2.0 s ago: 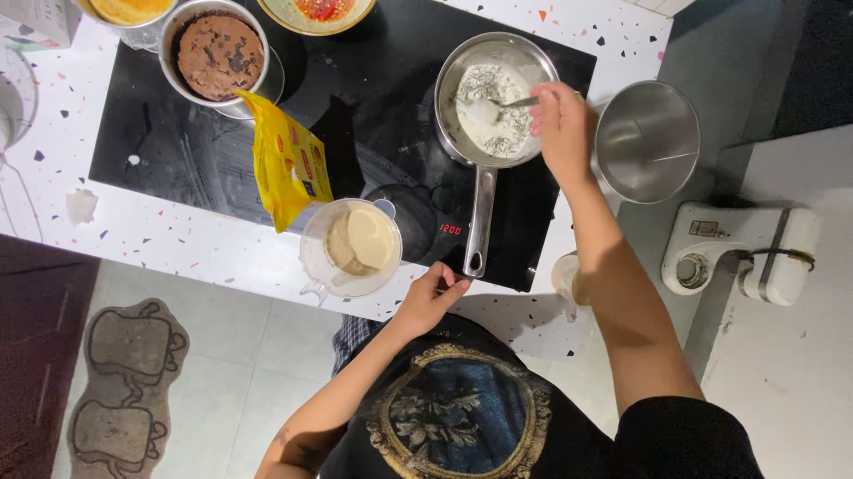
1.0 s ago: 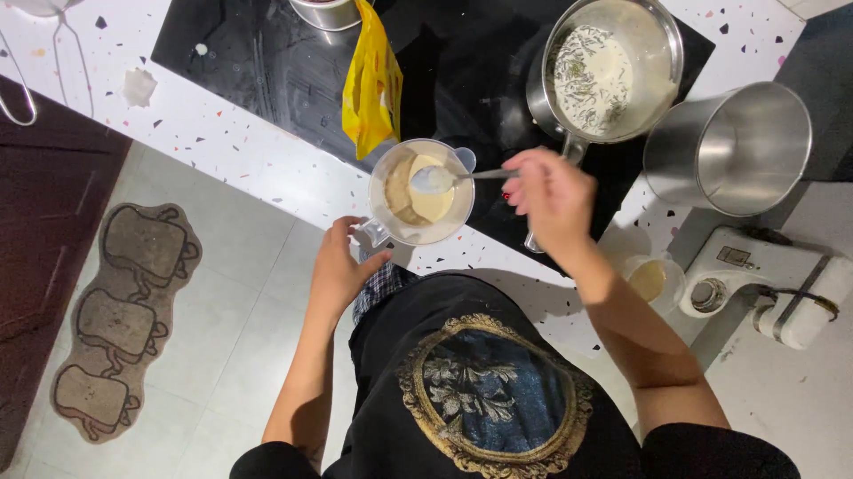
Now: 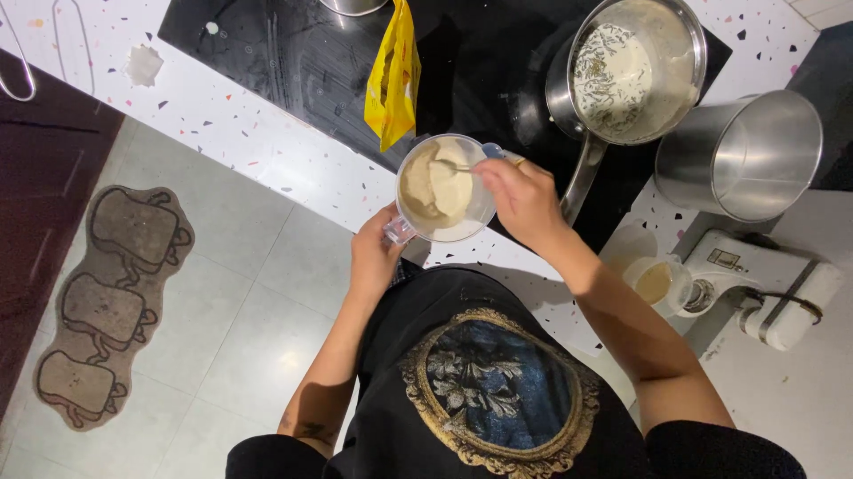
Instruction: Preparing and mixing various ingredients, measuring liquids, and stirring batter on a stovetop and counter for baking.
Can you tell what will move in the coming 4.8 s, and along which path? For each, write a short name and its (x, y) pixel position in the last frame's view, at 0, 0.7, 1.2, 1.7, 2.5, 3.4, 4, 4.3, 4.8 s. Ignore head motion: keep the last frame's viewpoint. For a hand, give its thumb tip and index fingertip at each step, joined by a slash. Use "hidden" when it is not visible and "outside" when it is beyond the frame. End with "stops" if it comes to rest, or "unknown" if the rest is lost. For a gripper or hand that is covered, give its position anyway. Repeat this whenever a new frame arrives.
metal spoon: (461, 168) (454, 182) (458, 187) (475, 175) (478, 161) (464, 213) (489, 213) (487, 205) (506, 192)
large clear measuring jug of batter: (445, 188) (459, 184) (454, 191) (458, 191) (457, 185) (465, 197) stops
left hand: (422, 233)/(405, 221) (427, 240)/(414, 230) stops
right hand: (484, 176)/(476, 173) (453, 196)/(449, 195) (485, 190)/(478, 189) (488, 200)/(486, 199) (505, 159)/(500, 166) (475, 232)/(471, 227) (517, 222)/(509, 220) (517, 212)/(508, 210) (537, 198)/(523, 197)

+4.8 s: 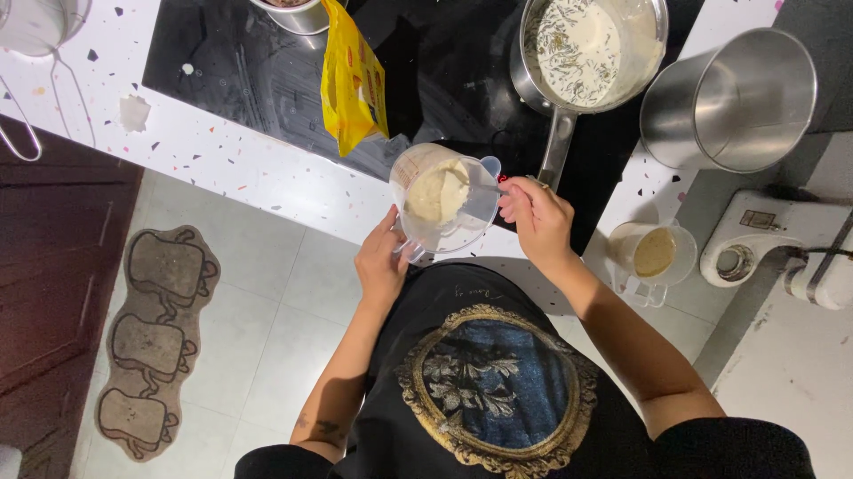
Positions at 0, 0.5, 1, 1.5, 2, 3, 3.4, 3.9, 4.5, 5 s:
metal spoon: (482, 186) (469, 194) (462, 196) (468, 182) (455, 204) (489, 188) (491, 189) (497, 186) (487, 186) (478, 185)
right hand: (513, 188)/(500, 189) (512, 188)/(497, 190) (494, 199)/(483, 195) (486, 195)/(476, 187) (469, 227)/(465, 221) (525, 186)/(510, 188) (531, 184)/(515, 187) (537, 202)/(524, 198) (511, 222)/(504, 217) (497, 205)/(496, 205)

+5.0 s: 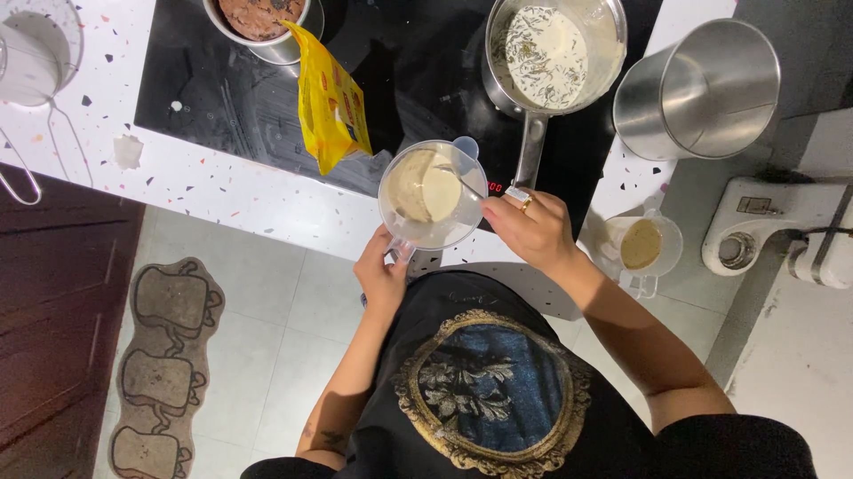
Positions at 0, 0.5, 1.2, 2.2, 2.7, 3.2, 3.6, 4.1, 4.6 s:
metal spoon: (467, 186) (441, 220) (456, 220) (581, 92) (550, 105) (549, 58) (572, 109) (567, 56) (583, 61)
left hand: (414, 239)/(403, 239) (418, 240)/(403, 236) (416, 243)/(406, 238) (414, 240)/(398, 235) (412, 242)/(397, 225) (415, 247)/(400, 236) (417, 248)/(390, 230) (415, 260)/(387, 231) (410, 264)/(385, 233)
right hand: (487, 205)/(487, 205) (460, 243)/(459, 243) (495, 237)/(488, 238) (626, 91)/(612, 97) (583, 93)/(566, 99) (576, 75)/(563, 70) (612, 82)/(592, 95) (578, 73)/(576, 69) (593, 82)/(588, 74)

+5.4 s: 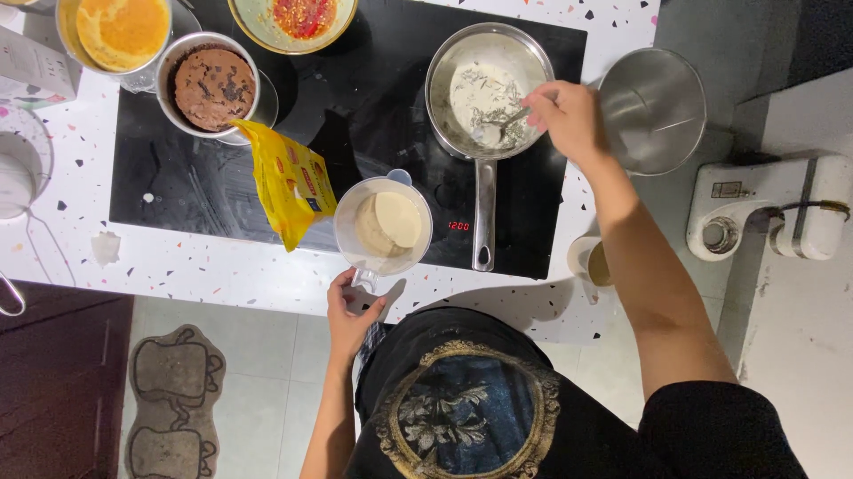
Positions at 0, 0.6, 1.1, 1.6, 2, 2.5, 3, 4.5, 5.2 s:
metal spoon: (510, 120) (500, 117) (497, 91) (501, 85) (514, 86) (503, 76) (516, 75) (534, 80) (555, 69)
right hand: (537, 95)/(524, 102) (531, 99)/(521, 106) (531, 73)/(523, 77) (538, 61)/(524, 68) (548, 71)/(537, 73) (548, 57)/(538, 63) (557, 57)/(547, 61) (576, 75)/(559, 79) (567, 57)/(574, 67)

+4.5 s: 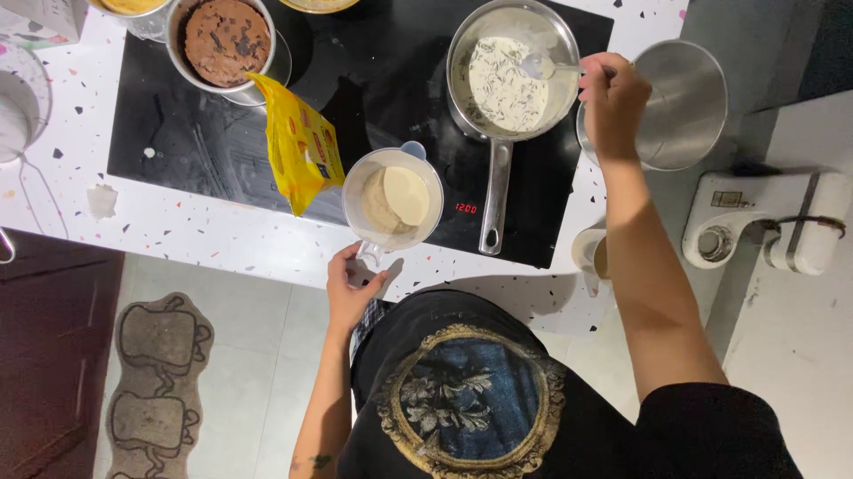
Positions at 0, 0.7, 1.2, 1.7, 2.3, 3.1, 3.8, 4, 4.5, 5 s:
metal spoon: (557, 67) (580, 55) (554, 74) (554, 88) (546, 81) (533, 95) (548, 69) (511, 101) (517, 76) (528, 74)
right hand: (600, 64)/(582, 67) (594, 43)/(599, 54) (525, 62)/(549, 59) (514, 57)/(538, 58) (533, 44)/(544, 49) (551, 65)/(548, 78) (559, 67)/(558, 75) (531, 85)/(523, 95) (541, 69)/(525, 76) (557, 71)/(540, 76)

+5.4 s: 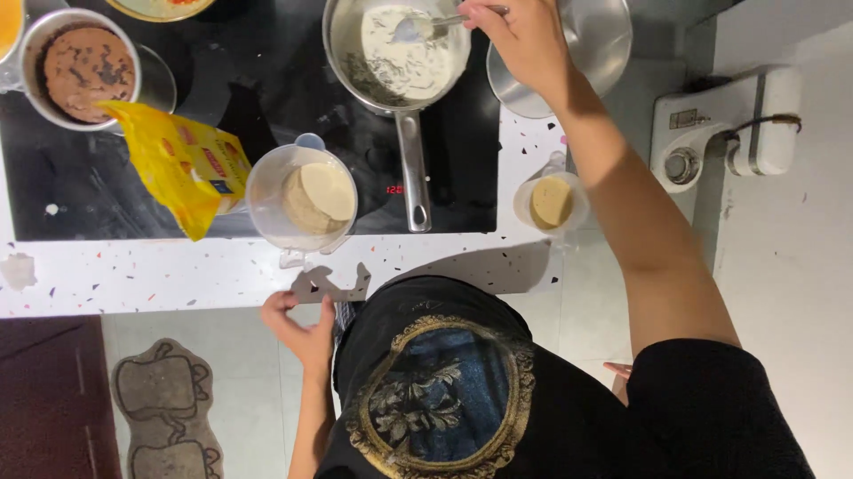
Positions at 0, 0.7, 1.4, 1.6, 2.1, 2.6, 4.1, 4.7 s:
metal spoon: (440, 23) (438, 47) (434, 33) (432, 36) (437, 60) (439, 58) (452, 76) (461, 12)
small clear measuring cup of tan liquid: (550, 202) (554, 196) (554, 189) (557, 205) (560, 221) stops
left hand: (327, 297)/(300, 301) (543, 238)/(521, 162) (547, 227)/(527, 161) (549, 241)/(538, 178) (550, 268)/(532, 183) (481, 290)/(478, 239) (437, 284)/(433, 256) (434, 281)/(431, 254)
right hand: (473, 6)/(461, 11) (460, 33)/(449, 37) (460, 18)/(450, 26) (453, 27)/(444, 29) (436, 43)/(434, 64) (451, 30)/(443, 50) (469, 30)/(464, 56) (482, 6)/(470, 12)

